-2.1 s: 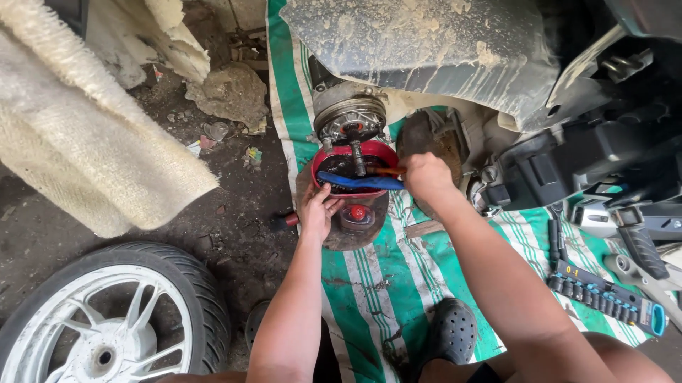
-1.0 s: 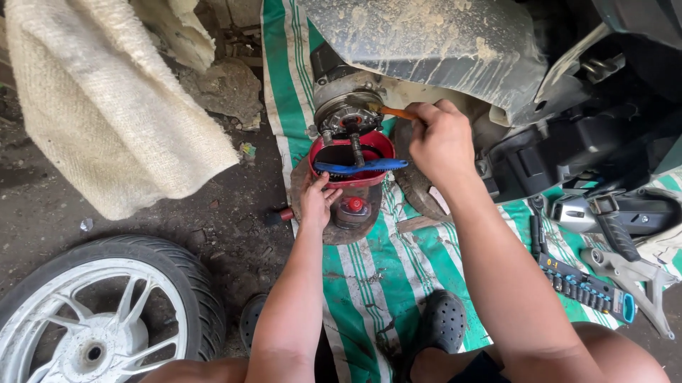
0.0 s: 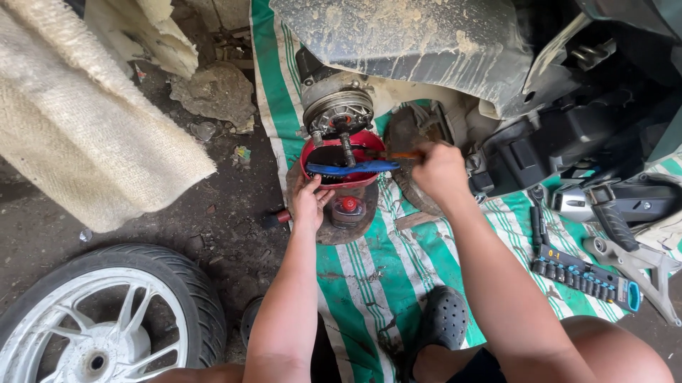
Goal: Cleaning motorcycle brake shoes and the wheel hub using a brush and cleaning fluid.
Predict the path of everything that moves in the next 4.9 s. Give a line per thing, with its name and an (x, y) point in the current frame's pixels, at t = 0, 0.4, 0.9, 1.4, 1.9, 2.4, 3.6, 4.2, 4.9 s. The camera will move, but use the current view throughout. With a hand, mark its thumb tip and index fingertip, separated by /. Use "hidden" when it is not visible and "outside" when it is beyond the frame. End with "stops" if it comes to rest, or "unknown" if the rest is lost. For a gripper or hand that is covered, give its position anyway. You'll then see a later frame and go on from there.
orange-handled paintbrush: (396, 155) (358, 160) (400, 136) (358, 107) (345, 130) (381, 152) (333, 155) stops
blue wire brush: (353, 168) (353, 168) (353, 168) (353, 168) (353, 168) (353, 168) (354, 164) (337, 155) (326, 105)
left hand: (319, 173)/(303, 168) (320, 174)/(304, 166) (318, 169)/(304, 165) (315, 168)/(301, 168) (314, 168)/(300, 163) (317, 171)/(303, 164) (326, 172)/(314, 166) stops
right hand: (419, 160)/(413, 154) (372, 165)/(363, 160) (426, 149)/(419, 140) (379, 113)/(368, 105) (377, 134)/(362, 131) (421, 161)/(411, 153) (378, 175)/(377, 163) (382, 161)/(369, 148) (364, 104)/(374, 102)

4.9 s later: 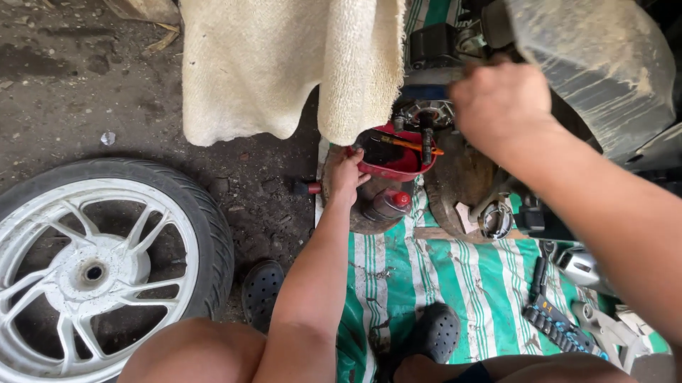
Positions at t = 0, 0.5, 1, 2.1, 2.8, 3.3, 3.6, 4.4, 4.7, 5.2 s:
blue wire brush: (435, 91) (413, 90) hidden (443, 112) (401, 109) (401, 107) (432, 99) (427, 143) (406, 152) (444, 114)
right hand: (466, 105)/(472, 106) (440, 83)/(448, 77) (433, 64)/(436, 55) (483, 137)/(477, 136) (428, 120)/(433, 128) (435, 115)/(437, 126) (470, 112)/(474, 125) (456, 168)/(458, 160) (407, 188)/(409, 191) (456, 138)/(457, 131)

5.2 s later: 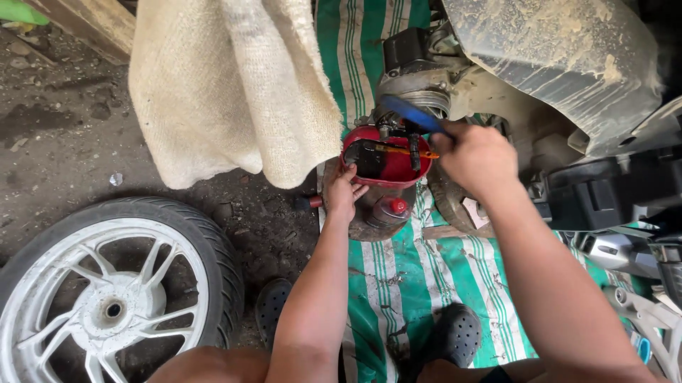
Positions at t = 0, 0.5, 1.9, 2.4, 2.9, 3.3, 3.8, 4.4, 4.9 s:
blue wire brush: (421, 118) (405, 131) (407, 123) (415, 118) (387, 128) (393, 129) (385, 129) (384, 130) (402, 129)
right hand: (438, 141)/(440, 132) (425, 149)/(426, 142) (427, 143)/(426, 133) (433, 143)/(433, 137) (407, 142)/(410, 141) (415, 141)/(417, 142) (405, 133)/(407, 131) (401, 128)/(418, 131) (416, 131)/(432, 135)

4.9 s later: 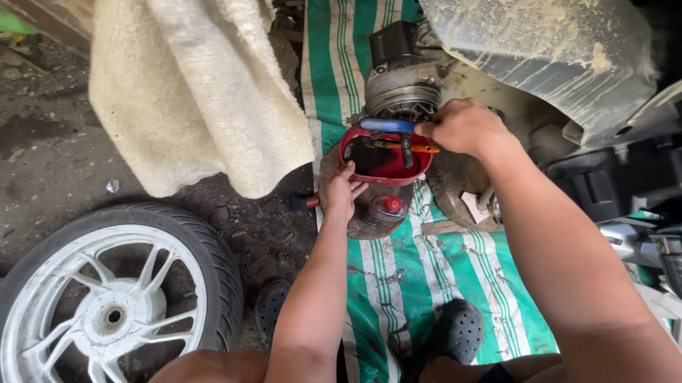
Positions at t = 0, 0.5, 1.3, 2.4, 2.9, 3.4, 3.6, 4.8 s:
blue wire brush: (400, 127) (400, 141) (394, 124) (393, 154) (431, 122) (427, 149) (422, 129) (433, 147)
right hand: (414, 128)/(431, 132) (425, 153)/(433, 155) (413, 118)/(427, 119) (410, 179)/(415, 164) (456, 122)/(454, 120) (450, 146)/(451, 145) (448, 130)/(447, 129) (448, 158)/(447, 169)

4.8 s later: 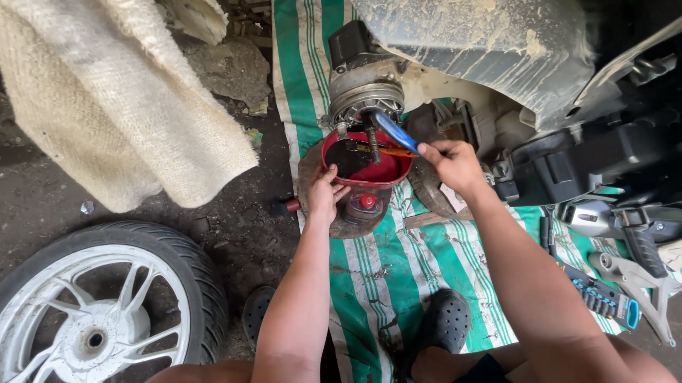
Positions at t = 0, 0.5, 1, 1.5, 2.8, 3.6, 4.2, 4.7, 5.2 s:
blue wire brush: (405, 139) (409, 141) (390, 133) (374, 143) (394, 145) (392, 167) (399, 162) (396, 166) (398, 174)
right hand: (421, 150)/(422, 160) (427, 154)/(430, 165) (415, 140)/(422, 140) (399, 151)/(407, 150) (413, 156)/(424, 167) (412, 177)/(409, 192) (416, 170)/(408, 166) (410, 171)/(406, 176) (419, 190)/(415, 183)

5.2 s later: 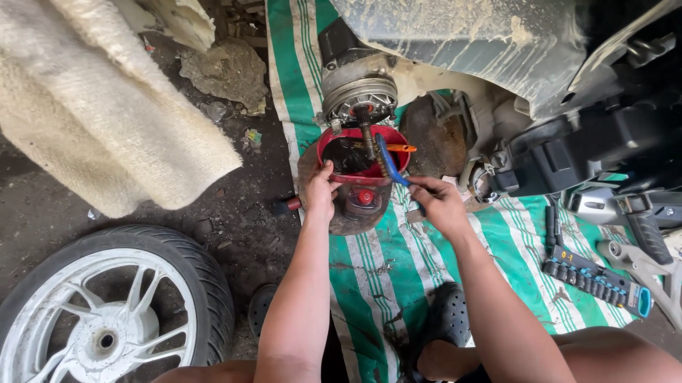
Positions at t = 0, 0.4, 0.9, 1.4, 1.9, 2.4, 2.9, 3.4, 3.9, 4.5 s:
blue wire brush: (393, 170) (379, 124) (386, 142) (393, 158) (399, 173) (364, 156) (357, 171) (371, 164) (385, 119) (386, 109)
red plastic tub: (362, 154) (364, 153) (348, 165) (366, 153) (361, 155) (359, 155) (354, 157) (355, 152) stops
right hand: (415, 185)/(411, 178) (407, 121)/(408, 121) (327, 124)/(335, 127) (346, 159)/(344, 167) (425, 201)/(419, 188) (378, 169)/(377, 159) (370, 175)/(368, 165) (403, 171)/(389, 161) (413, 122)/(404, 116) (411, 111)/(406, 105)

